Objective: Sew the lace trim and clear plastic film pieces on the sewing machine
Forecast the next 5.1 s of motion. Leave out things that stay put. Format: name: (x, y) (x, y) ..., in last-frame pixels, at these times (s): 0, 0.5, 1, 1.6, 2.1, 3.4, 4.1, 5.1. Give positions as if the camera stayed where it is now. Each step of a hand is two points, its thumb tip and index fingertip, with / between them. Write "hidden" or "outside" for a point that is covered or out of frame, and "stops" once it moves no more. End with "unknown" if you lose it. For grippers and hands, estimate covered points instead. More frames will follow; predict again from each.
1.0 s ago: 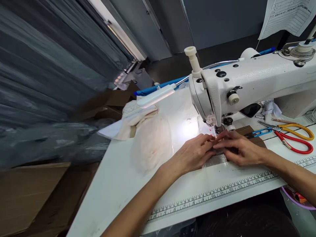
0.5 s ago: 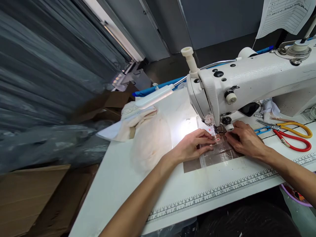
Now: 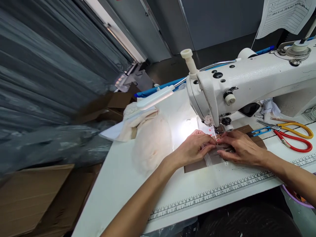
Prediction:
sheer clear film piece with lace trim: (215, 149) (212, 148) (207, 146) (212, 142) (213, 143) (216, 144) (216, 144) (211, 146)
left hand: (213, 144)/(215, 147) (204, 137)/(202, 141) (209, 125)/(205, 120) (212, 150)/(213, 150) (209, 145)/(213, 144) (213, 151)/(216, 151) (214, 152)/(216, 151) (209, 151)/(207, 141)
right hand: (218, 150)/(215, 143) (217, 147)/(222, 154) (218, 140)/(216, 139) (221, 141)/(214, 137) (226, 149)/(216, 148) (226, 143)/(216, 140) (227, 143)/(217, 140) (228, 150)/(217, 149)

